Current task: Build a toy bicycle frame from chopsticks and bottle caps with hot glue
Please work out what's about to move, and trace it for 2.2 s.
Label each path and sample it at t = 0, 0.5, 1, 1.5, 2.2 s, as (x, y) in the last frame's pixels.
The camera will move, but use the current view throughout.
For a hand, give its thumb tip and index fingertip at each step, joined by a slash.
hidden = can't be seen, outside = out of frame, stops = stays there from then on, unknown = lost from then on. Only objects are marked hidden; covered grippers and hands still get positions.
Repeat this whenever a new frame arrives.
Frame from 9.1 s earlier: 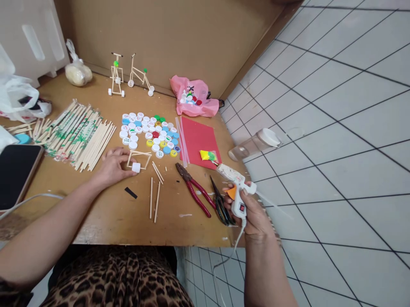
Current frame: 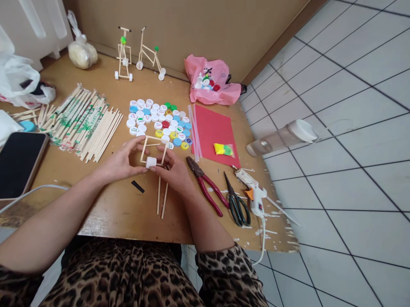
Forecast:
chopstick frame with white bottle-cap wheel: (153, 153) (152, 155) (150, 157) stops
left hand: (146, 168)/(148, 138) (147, 168)/(150, 156) (145, 167)/(147, 159) stops

